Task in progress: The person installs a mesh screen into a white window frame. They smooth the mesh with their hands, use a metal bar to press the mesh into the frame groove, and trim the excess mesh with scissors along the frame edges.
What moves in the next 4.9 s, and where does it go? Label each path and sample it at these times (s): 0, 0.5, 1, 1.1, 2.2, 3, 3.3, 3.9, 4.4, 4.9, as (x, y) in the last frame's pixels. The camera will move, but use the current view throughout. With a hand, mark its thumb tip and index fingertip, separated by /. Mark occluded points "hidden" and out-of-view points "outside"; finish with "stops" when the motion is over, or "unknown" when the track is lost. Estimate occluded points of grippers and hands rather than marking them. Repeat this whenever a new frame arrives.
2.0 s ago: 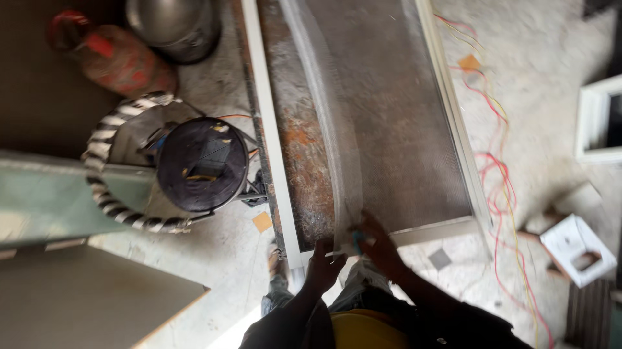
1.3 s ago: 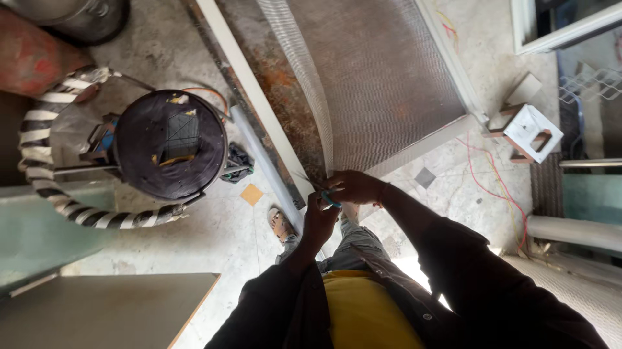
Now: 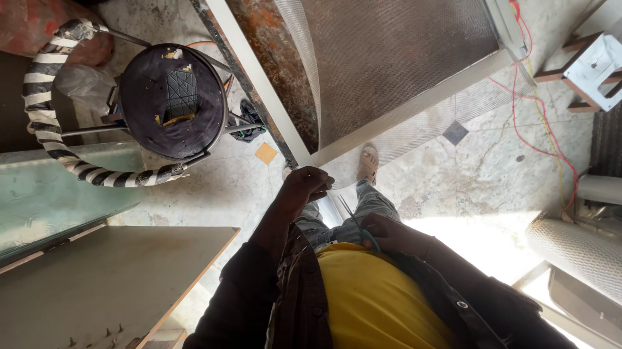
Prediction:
blue-handled scissors: (358, 225) (341, 212) (332, 206) (331, 206) (331, 202) (330, 199) (326, 198) (324, 198) (325, 191) (326, 175)
gray mesh screen sheet: (394, 63) (396, 76) (383, 88) (381, 90) (381, 88) (380, 89) (377, 91) (378, 88) (383, 82) (393, 76)
left hand: (323, 176)/(326, 177) (322, 177)/(325, 180) (317, 178)/(321, 179) (316, 178)/(319, 178) (316, 178)/(318, 178) (314, 178)/(317, 178) (310, 180)/(313, 181) (308, 179)/(310, 181) (304, 170)/(308, 173) (306, 166)/(313, 164)
right hand: (365, 242)/(359, 226) (349, 221)/(333, 217) (339, 214)/(324, 209) (337, 213)/(323, 209) (337, 212)/(323, 207) (336, 211)/(323, 202) (331, 210)/(319, 200) (327, 213)/(318, 200) (332, 201)/(316, 194) (335, 184)/(313, 183)

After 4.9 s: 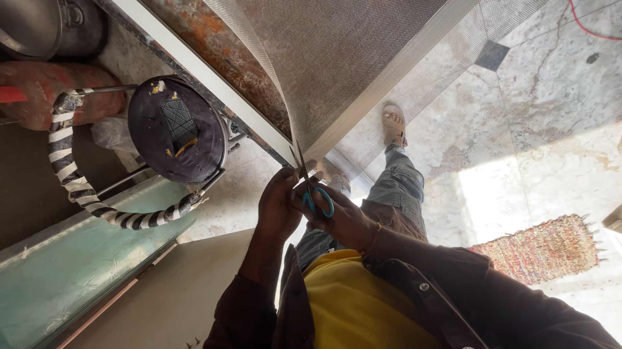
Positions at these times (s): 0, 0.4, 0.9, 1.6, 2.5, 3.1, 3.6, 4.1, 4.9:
gray mesh screen sheet: (355, 44) (352, 44) (354, 42) (353, 33) (348, 32) (323, 76) (326, 80) stops
left hand: (289, 178)/(296, 174) (285, 182)/(290, 178) (285, 184)/(288, 179) (284, 185)/(289, 181) (283, 131)/(285, 135) (277, 155)/(278, 148) (283, 159)/(283, 152) (282, 161)/(281, 156) (278, 159)/(279, 157)
right hand: (320, 194)/(300, 196) (313, 191)/(294, 195) (311, 196)/(294, 203) (307, 202)/(292, 201) (307, 202)/(304, 184) (316, 199)/(309, 189) (319, 196)/(311, 185) (323, 193)/(314, 183) (321, 203)/(310, 198)

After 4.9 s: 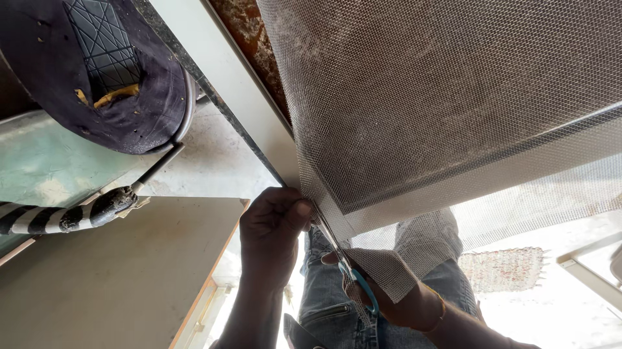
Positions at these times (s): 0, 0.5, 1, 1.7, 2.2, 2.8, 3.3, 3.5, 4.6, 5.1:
blue-handled scissors: (344, 262) (340, 256) (338, 263) (316, 235) (315, 233) (314, 231) (316, 227) (322, 229) (321, 227) (317, 225)
gray mesh screen sheet: (447, 92) (445, 86) (453, 83) (437, 86) (438, 76) (444, 65) (457, 50) (438, 50) (424, 35) (422, 27)
left hand: (303, 209)/(303, 200) (303, 206)/(304, 201) (304, 210)/(308, 208) (300, 219)/(304, 218) (297, 220)/(302, 214) (291, 215)/(293, 213) (260, 115)/(254, 121) (237, 115)/(252, 117) (238, 128)/(256, 140) (241, 128)/(257, 138)
right hand: (354, 284)/(335, 266) (351, 273)/(352, 265) (348, 275)/(343, 259) (331, 278)/(323, 258) (325, 272)/(320, 251) (322, 260)/(319, 249) (327, 260)/(322, 244) (334, 261)/(336, 255) (336, 238)/(332, 240) (339, 247)/(327, 236)

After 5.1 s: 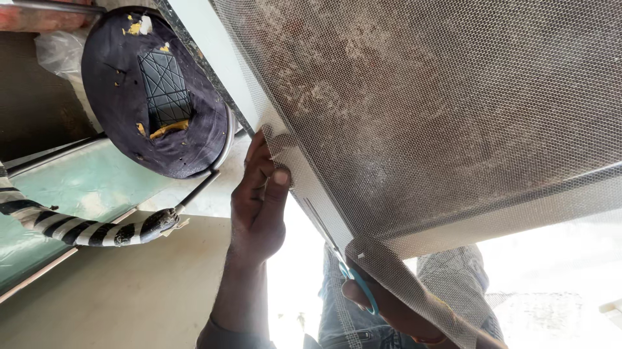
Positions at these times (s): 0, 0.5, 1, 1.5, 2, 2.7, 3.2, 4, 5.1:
blue-handled scissors: (339, 256) (341, 256) (344, 249) (339, 239) (333, 241) (334, 244) (337, 235) hidden (419, 178)
gray mesh screen sheet: (432, 102) (434, 98) (437, 90) (434, 82) (431, 86) (440, 81) (442, 77) outside outside
left hand: (283, 174)/(294, 181) (284, 173)/(293, 179) (286, 174)/(291, 184) (288, 175)/(290, 175) (287, 172)/(291, 179) (287, 174)/(293, 182) (289, 177)/(292, 185) (345, 244)/(285, 177) (290, 137)/(294, 151)
right hand: (359, 278)/(348, 266) (362, 275)/(350, 262) (367, 270)/(355, 259) (351, 255)/(351, 266) (341, 265)/(343, 265) (342, 274)/(349, 268) (332, 263)/(358, 264) (335, 213)/(323, 229) (372, 202)/(387, 193)

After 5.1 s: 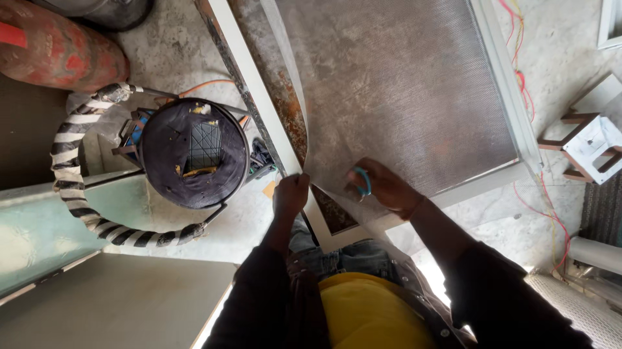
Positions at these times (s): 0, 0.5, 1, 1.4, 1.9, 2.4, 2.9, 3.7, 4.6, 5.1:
blue-handled scissors: (360, 177) (339, 192) (327, 201) (348, 173) (321, 212) (316, 210) (307, 201) (303, 199) (304, 194) (301, 188)
gray mesh screen sheet: (398, 92) (408, 111) (399, 123) (393, 121) (389, 120) (390, 133) (388, 137) (382, 140) (387, 121) (386, 122)
left hand: (307, 173)/(305, 181) (326, 170)/(310, 172) (303, 159)/(300, 166) (288, 159)/(292, 171) (287, 162)/(291, 171) (288, 161)/(288, 173) stops
right hand: (348, 182)/(350, 185) (345, 192)/(338, 204) (332, 195)/(321, 201) (356, 170)/(343, 180) (321, 214)/(320, 222) (314, 212)/(314, 222) (302, 201)/(305, 209) (299, 201)/(301, 205) (302, 196)/(304, 201) (296, 192)/(300, 194)

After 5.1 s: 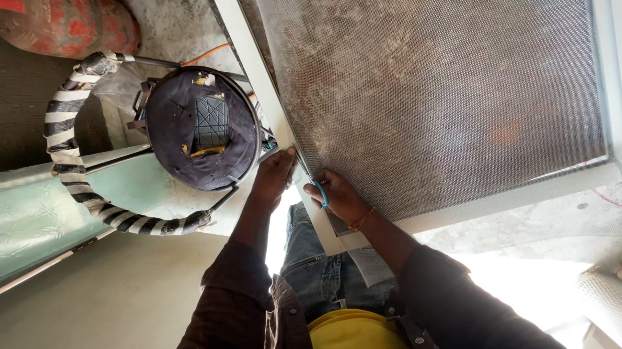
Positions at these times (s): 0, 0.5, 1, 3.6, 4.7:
blue-handled scissors: (313, 181) (315, 181) (315, 181) hidden (315, 194)
gray mesh screen sheet: (428, 97) (430, 98) (432, 84) outside (392, 100)
left hand: (292, 150)/(296, 165) (292, 150)/(295, 166) (292, 148)/(296, 160) (322, 144)/(315, 133) (297, 125)/(288, 140)
right hand: (306, 187)/(312, 188) (308, 188)/(313, 187) (307, 190)/(316, 189) (271, 152)/(282, 147) (306, 206)/(319, 197)

